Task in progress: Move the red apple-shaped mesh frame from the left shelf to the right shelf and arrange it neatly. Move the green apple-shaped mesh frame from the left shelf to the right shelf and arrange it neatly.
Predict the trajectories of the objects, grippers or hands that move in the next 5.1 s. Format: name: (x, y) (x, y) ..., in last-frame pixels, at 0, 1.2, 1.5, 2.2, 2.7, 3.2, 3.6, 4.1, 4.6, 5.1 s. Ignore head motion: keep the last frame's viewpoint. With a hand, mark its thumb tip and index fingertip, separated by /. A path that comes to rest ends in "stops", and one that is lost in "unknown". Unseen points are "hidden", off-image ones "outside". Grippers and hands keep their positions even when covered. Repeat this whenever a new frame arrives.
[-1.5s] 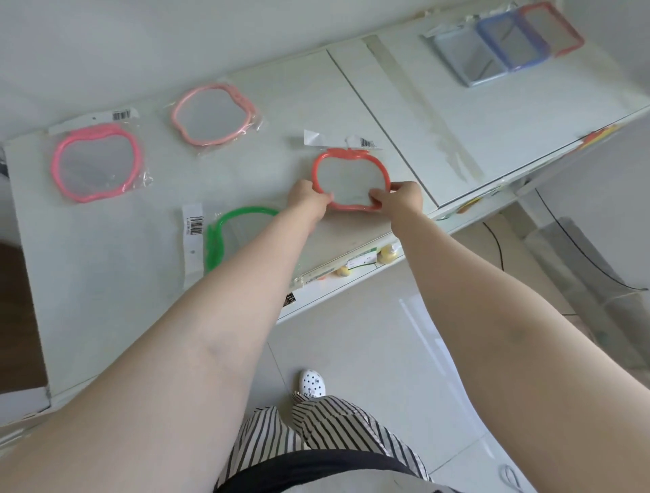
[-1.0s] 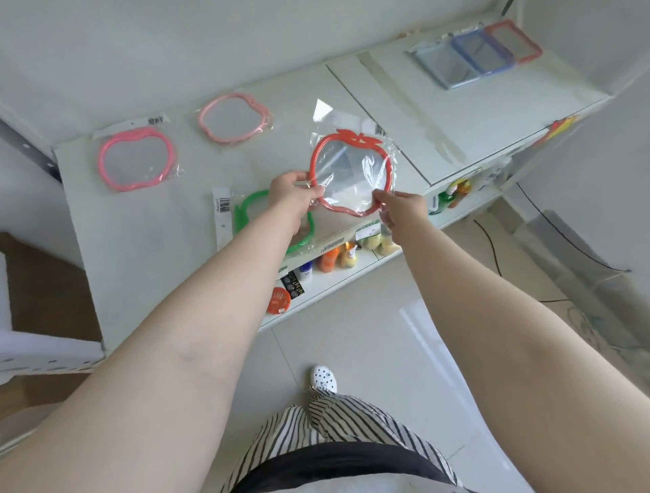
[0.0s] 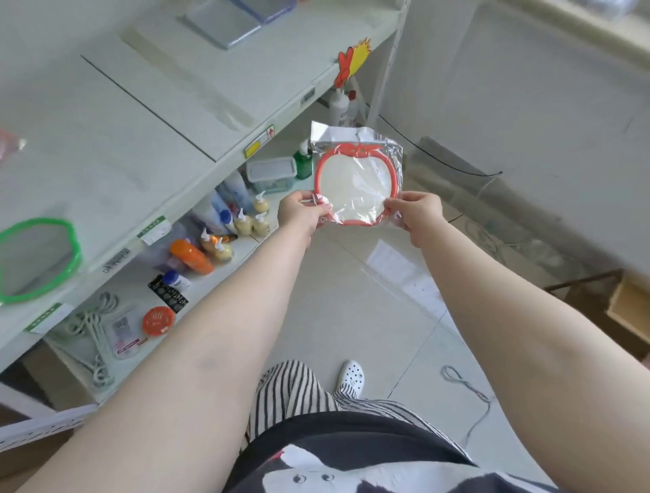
red apple-shaped frame: (355, 184) (395, 25) (385, 9) outside (346, 4) stops
left hand: (330, 209)/(322, 199) (377, 44)/(374, 44) (373, 34)/(372, 28) (345, 10)/(337, 10) (343, 11)/(334, 15) (342, 18)/(333, 20) (340, 17)/(329, 21) (337, 6)/(319, 8) (298, 58)/(278, 47) (202, 221)/(182, 216)
right hand: (386, 208)/(388, 210) (422, 34)/(422, 33) (410, 12)/(411, 7) outside outside outside outside outside (315, 33)/(294, 24) (220, 166)/(193, 159)

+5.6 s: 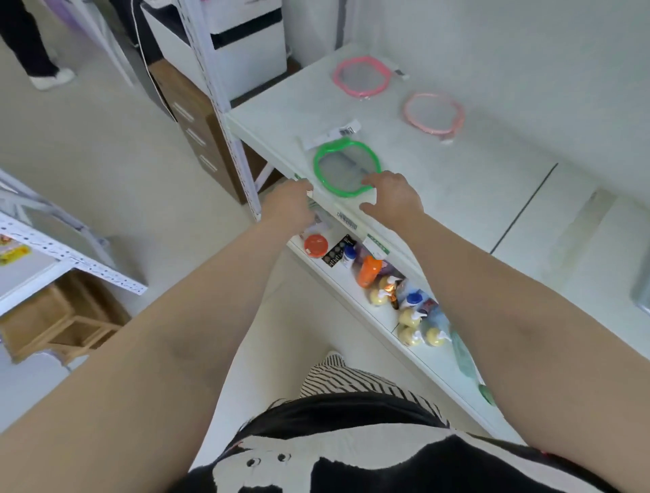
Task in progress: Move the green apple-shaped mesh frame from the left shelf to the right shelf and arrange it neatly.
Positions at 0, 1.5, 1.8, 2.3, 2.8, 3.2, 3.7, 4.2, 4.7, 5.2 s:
green apple-shaped frame: (346, 168) (410, 215) (465, 320) outside outside outside outside outside outside outside
left hand: (308, 210)/(310, 193) (385, 193)/(391, 190) (430, 290)/(455, 279) (546, 472)/(561, 442) outside outside outside outside outside outside
right hand: (364, 204)/(364, 179) (413, 235)/(426, 247) (457, 351)/(459, 361) outside outside outside outside outside outside outside

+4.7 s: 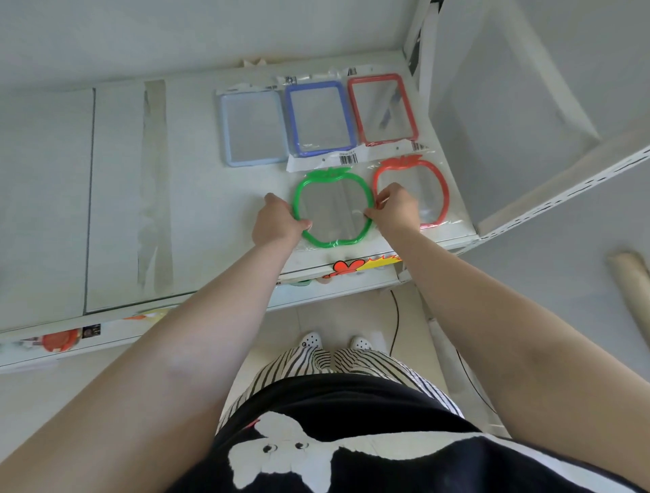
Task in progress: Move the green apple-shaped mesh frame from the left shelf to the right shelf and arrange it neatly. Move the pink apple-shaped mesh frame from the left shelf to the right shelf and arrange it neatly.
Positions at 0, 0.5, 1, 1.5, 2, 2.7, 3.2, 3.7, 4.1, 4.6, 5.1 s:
left hand: (310, 222)/(283, 209) (370, 227)/(365, 180) (376, 221)/(369, 176) (383, 194)/(373, 154) (382, 198)/(373, 157) (358, 227)/(332, 181) (332, 211)/(316, 176) (225, 301)/(215, 261) (67, 400)/(56, 359) outside outside
right hand: (367, 212)/(379, 203) (395, 203)/(411, 179) (396, 210)/(417, 178) (392, 168)/(408, 142) (388, 174)/(405, 145) (390, 205)/(424, 173) (360, 200)/(372, 174) (271, 270)/(256, 237) (131, 351)/(97, 322) outside outside

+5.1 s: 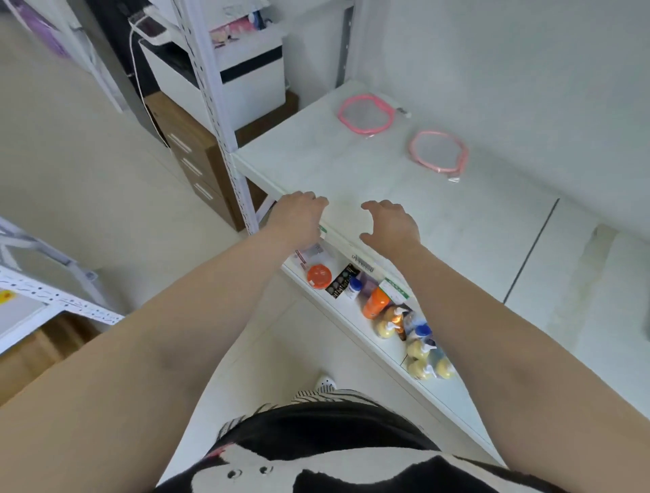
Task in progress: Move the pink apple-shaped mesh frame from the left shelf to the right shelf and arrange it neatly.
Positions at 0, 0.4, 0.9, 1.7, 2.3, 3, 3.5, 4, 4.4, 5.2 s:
pink apple-shaped frame: (366, 115) (366, 115) (366, 115) (366, 116) (348, 120) (309, 163) (295, 211) (371, 302) (454, 406) outside
left hand: (312, 223)/(323, 198) (309, 158)/(317, 140) (317, 110)/(325, 101) (346, 117)/(347, 109) (319, 125)/(319, 116) (273, 156)/(280, 154) (259, 200)/(266, 196) (335, 283)/(336, 277) (411, 379)/(412, 374) (566, 458)/(578, 456)
right hand: (366, 231)/(366, 201) (367, 178)/(371, 153) (360, 138)/(375, 120) (373, 126)/(390, 123) (359, 138)/(367, 131) (315, 187)/(328, 184) (291, 241)/(301, 241) (367, 342)/(389, 348) (457, 467)/(477, 467) outside

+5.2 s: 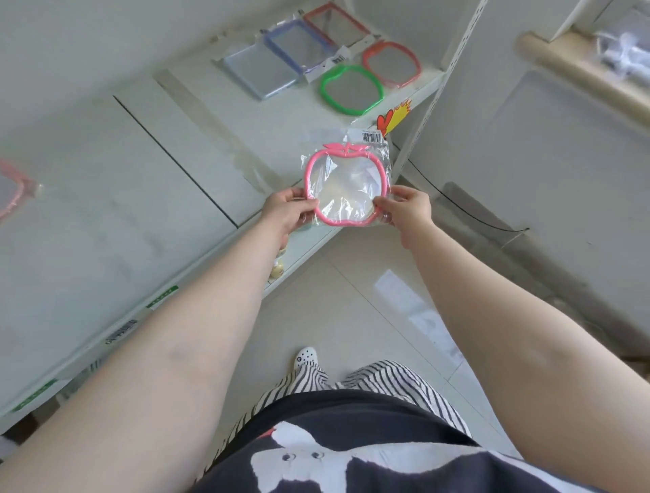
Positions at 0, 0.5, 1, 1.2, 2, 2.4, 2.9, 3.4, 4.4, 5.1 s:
pink apple-shaped frame: (346, 185) (353, 150) (347, 134) (338, 132) (299, 124) (300, 131) (303, 131) (301, 134) (297, 135) (298, 126)
left hand: (318, 205)/(316, 197) (336, 164)/(333, 156) (343, 151)/(338, 148) (336, 148)/(332, 144) (294, 130)/(285, 129) (298, 139)/(289, 133) (298, 116)/(268, 103) (317, 130)/(285, 93) (333, 115)/(309, 90) (280, 184)/(259, 168)
right hand: (376, 204)/(381, 192) (390, 157)/(389, 152) (389, 128)/(386, 121) (380, 120)/(374, 114) (332, 103)/(327, 96) (336, 110)/(338, 102) (315, 81)/(315, 73) (310, 103)/(301, 82) (343, 99)/(339, 81) (308, 154)/(291, 145)

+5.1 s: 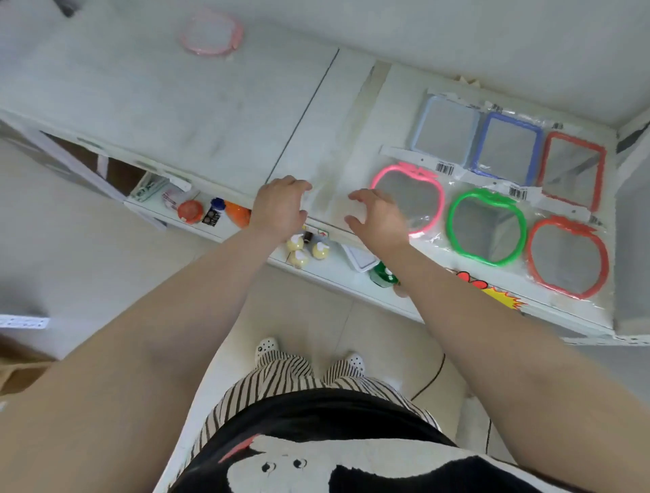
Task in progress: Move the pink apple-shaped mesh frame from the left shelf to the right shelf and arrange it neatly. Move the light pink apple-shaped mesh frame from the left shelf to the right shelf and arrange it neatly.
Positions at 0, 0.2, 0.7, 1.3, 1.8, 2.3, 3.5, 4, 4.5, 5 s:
light pink apple-shaped frame: (211, 33) (211, 33) (211, 33) (211, 33) (211, 33) (211, 33) (213, 34) (219, 34) (158, 56) (120, 81)
left hand: (301, 208)/(307, 182) (249, 224)/(255, 201) (77, 261)/(88, 237) (28, 199)/(32, 176) (2, 137)/(9, 112) outside/(5, 81) (167, 28)/(167, 26) (181, 33)/(186, 37) (116, 41)/(105, 42) (58, 83)/(57, 76)
right hand: (349, 217)/(352, 197) (298, 226)/(299, 205) (144, 264)/(151, 242) (87, 189)/(93, 169) (52, 145)/(60, 129) (26, 130)/(45, 116) (197, 43)/(203, 54) (190, 44)/(193, 47) (127, 58)/(123, 57) (92, 71)/(97, 69)

